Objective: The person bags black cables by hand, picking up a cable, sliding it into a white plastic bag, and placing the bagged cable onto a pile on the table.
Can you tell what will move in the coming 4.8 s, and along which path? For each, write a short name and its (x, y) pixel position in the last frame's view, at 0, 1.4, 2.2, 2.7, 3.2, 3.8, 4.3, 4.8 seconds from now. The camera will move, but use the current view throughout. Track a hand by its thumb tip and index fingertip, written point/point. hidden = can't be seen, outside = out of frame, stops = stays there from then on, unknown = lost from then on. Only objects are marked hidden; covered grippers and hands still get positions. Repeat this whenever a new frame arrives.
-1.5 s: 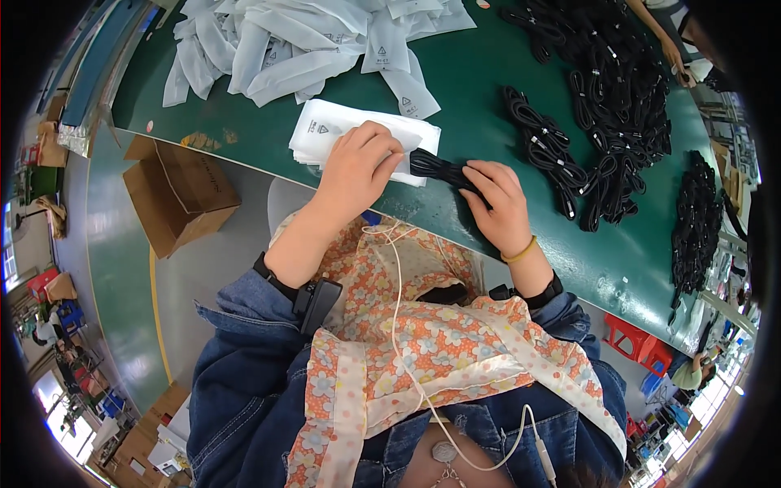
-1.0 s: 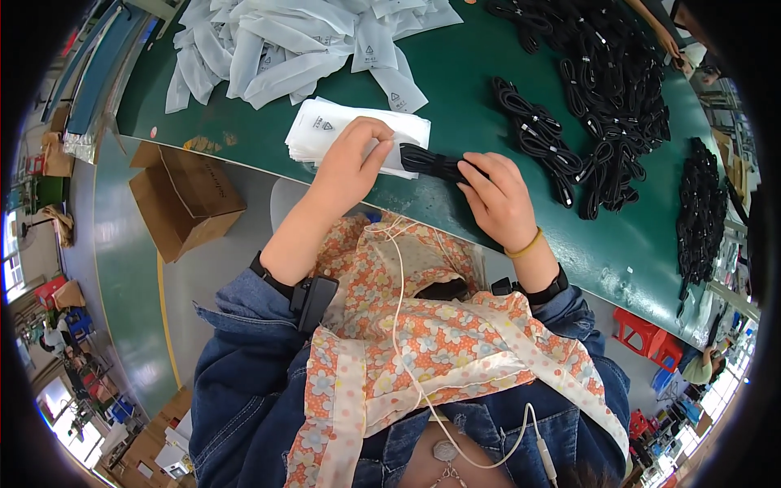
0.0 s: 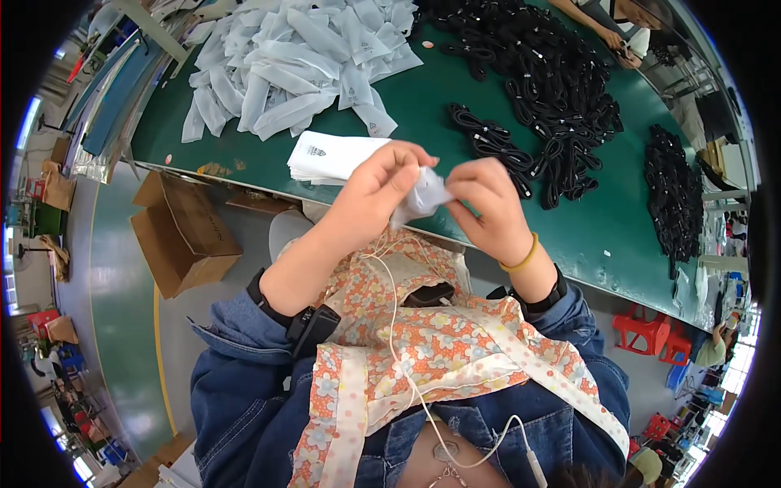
coiled black cable: hidden (444, 199) (459, 198) (429, 189) (423, 198) (418, 197) (424, 191) (425, 195)
left hand: (412, 164)/(417, 168) (378, 182)/(373, 181) (383, 181)/(378, 179) (383, 180)/(379, 178) (385, 184)/(380, 182) (380, 186)/(375, 180) stops
right hand: (448, 199)/(447, 181) (458, 219)/(458, 187) (470, 211)/(466, 183) (444, 204)/(437, 176) (434, 211)/(427, 182) (440, 215)/(431, 187) (439, 210)/(435, 184) (451, 187)/(436, 203)

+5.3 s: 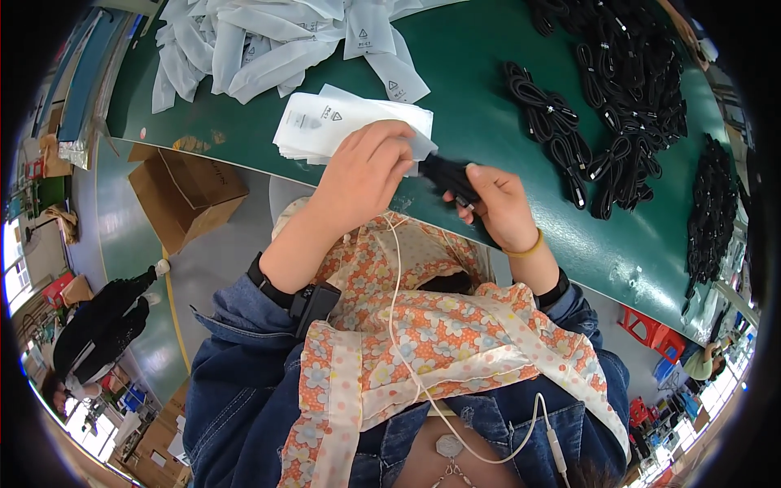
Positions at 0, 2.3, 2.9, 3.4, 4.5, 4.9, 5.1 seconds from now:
coiled black cable: (544, 106) (498, 161) (475, 169) (451, 176) (452, 185) (505, 132) (508, 125)
white plastic bag: hidden (355, 127) (351, 133) (352, 133) (354, 147) (418, 113) (398, 119)
left hand: (408, 166)/(405, 157) (405, 161)/(402, 155) (398, 152)/(392, 147) (394, 146)/(387, 142) (413, 170)/(412, 162) (438, 140)/(434, 131) (449, 147)/(445, 138)
right hand: (471, 164)/(448, 179) (507, 182)/(514, 153) (487, 196)/(495, 164) (468, 199)/(470, 172) (466, 195)/(465, 165) (505, 171)/(526, 132) (490, 158)/(512, 117)

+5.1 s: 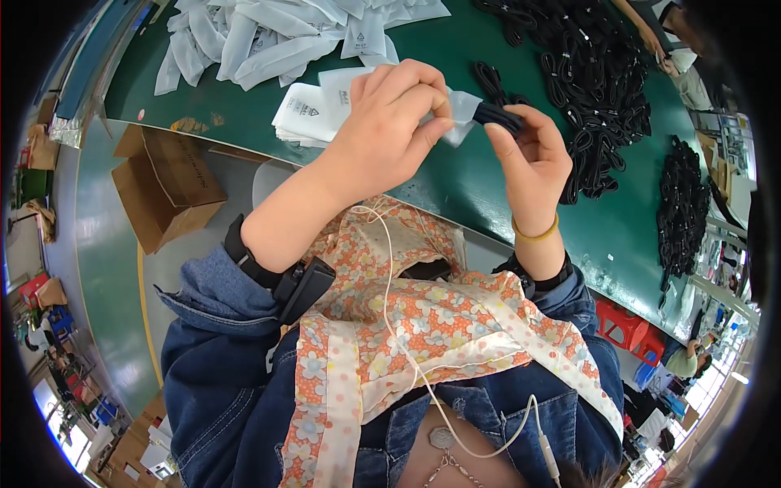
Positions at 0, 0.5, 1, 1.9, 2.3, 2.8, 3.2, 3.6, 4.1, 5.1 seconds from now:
coiled black cable: (486, 115) (459, 143) hidden hidden hidden hidden hidden hidden hidden hidden
coiled black cable: (493, 85) (493, 85) (500, 103) (443, 162) (437, 161) (432, 177) (421, 174) (422, 167) (426, 173) hidden
coiled black cable: (542, 165) (542, 165) (542, 165) (542, 165) (542, 165) (542, 165) (542, 165) (542, 165) (542, 165) (522, 156)
white plastic bag: (397, 102) (446, 149) hidden hidden hidden hidden hidden hidden hidden hidden
white plastic bag: hidden hidden (354, 116) (339, 125) (338, 126) (338, 128) (341, 124) (341, 120) (343, 117) (437, 87)
left hand: (439, 127)/(437, 118) (432, 121)/(428, 121) outside (377, 137)/(372, 135) (380, 138)/(375, 136) (391, 151)/(388, 143) (381, 145)/(379, 139) (371, 141)/(367, 134) (376, 146)/(373, 139) (360, 55)/(366, 45)
right hand: (473, 139)/(490, 104) (498, 159)/(515, 135) (495, 122)/(499, 94) (472, 196)/(472, 177) (465, 199)/(461, 177) (445, 199)/(445, 178) (442, 199)/(437, 182) (446, 196)/(444, 174) (441, 197)/(439, 172) (506, 172)/(513, 158)

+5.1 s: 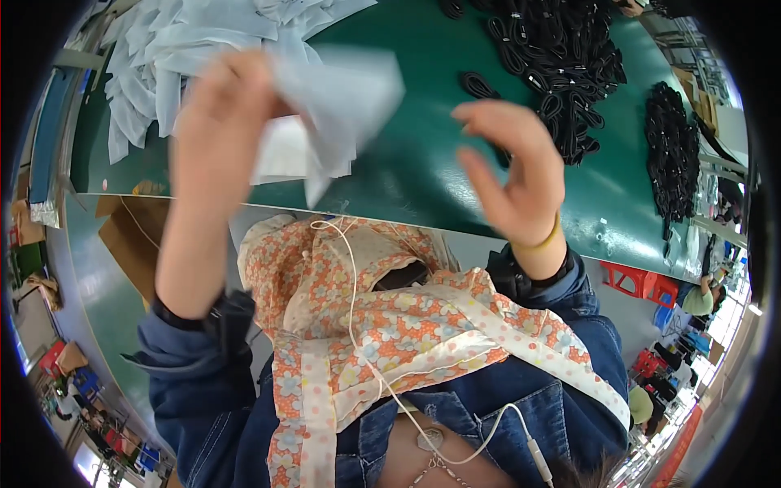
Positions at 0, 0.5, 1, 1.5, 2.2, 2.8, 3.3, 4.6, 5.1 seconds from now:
coiled black cable: (483, 135) (476, 132) (435, 144) (381, 163) (378, 166) (392, 165) (394, 162) hidden hidden
coiled black cable: (486, 95) (486, 95) (486, 95) (486, 95) (486, 95) (486, 95) (486, 95) (429, 141) (396, 152)
white plastic bag: (299, 149) (290, 147) (291, 149) (291, 153) (290, 154) (304, 179) (359, 170) hidden hidden
left hand: (269, 90)/(272, 77) (333, 154)/(327, 147) (330, 156)/(325, 154) (331, 154)/(324, 151) (337, 162)/(331, 160) (363, 170)/(359, 161) (369, 165)/(365, 157) (334, 158)/(328, 150) (328, 152)/(325, 149)
right hand: (454, 165)/(456, 151) (485, 151)/(484, 131) (439, 163)/(435, 138) (405, 178)/(390, 157) (396, 182)/(382, 160) (400, 185)/(398, 144) (390, 189)/(386, 149) (442, 160)/(437, 133) (419, 172)/(410, 146)

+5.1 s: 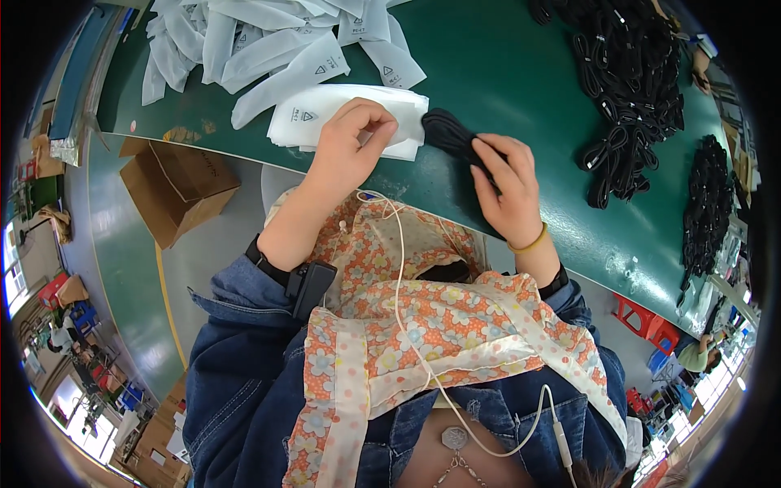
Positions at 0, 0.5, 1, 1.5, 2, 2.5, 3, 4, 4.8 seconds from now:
coiled black cable: (461, 143) (439, 145) (462, 145) (482, 131) hidden hidden hidden hidden hidden
coiled black cable: hidden hidden hidden hidden hidden hidden hidden (547, 69) (502, 55)
white plastic bag: (349, 120) (348, 120) (382, 127) (483, 136) hidden hidden hidden hidden hidden
pile of white bagged cables: (269, 37) (269, 37) (269, 37) (269, 37) outside outside outside outside (239, 19)
left hand: (390, 128)/(387, 124) (394, 131)/(390, 124) (437, 149)/(436, 141) (471, 102)/(465, 92) (293, 69)/(268, 8) (295, 60)/(277, 11) (306, 133)/(291, 79) (352, 169)/(356, 134) (342, 171)/(349, 134)
right hand: (478, 167)/(476, 140) (453, 172)/(443, 146) (458, 169)/(464, 129) (545, 165)/(577, 163) (498, 102)/(524, 53) (342, 15)/outside (332, 60)/outside (311, 46)/(306, 10) (483, 31)/(495, 4)

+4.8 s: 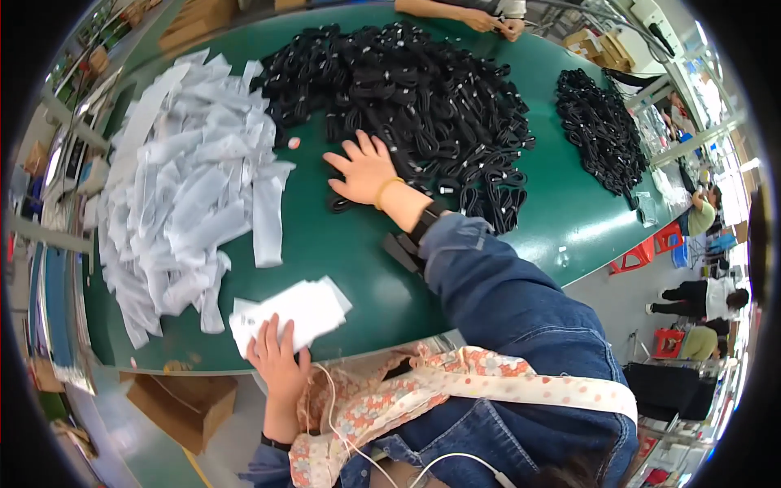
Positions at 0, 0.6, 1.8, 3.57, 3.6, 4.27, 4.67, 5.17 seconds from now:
coiled black cable: hidden (394, 278) (376, 293) (357, 301) (359, 299) (350, 342) hidden hidden
coiled black cable: hidden (389, 264) (388, 271) (388, 271) (388, 271) (388, 271) (404, 271) (386, 282)
coiled black cable: (354, 195) (375, 243) stops
white plastic bag: hidden (286, 308) (282, 311) (283, 314) (285, 311) (347, 352) hidden hidden
left hand: (300, 350)/(288, 324) (302, 330)/(285, 308) (306, 310)/(303, 312) (325, 322)/(321, 323) (329, 323)/(324, 323) (322, 345)/(329, 345) (163, 272)/(173, 267) (319, 318)/(312, 313)
right hand: (333, 183)/(328, 153) (409, 284)/(394, 268) (394, 305)/(386, 285) (367, 282)/(354, 286) (366, 284)/(353, 288) (377, 338)/(370, 339) (419, 273)/(406, 255) (407, 295)/(391, 277)

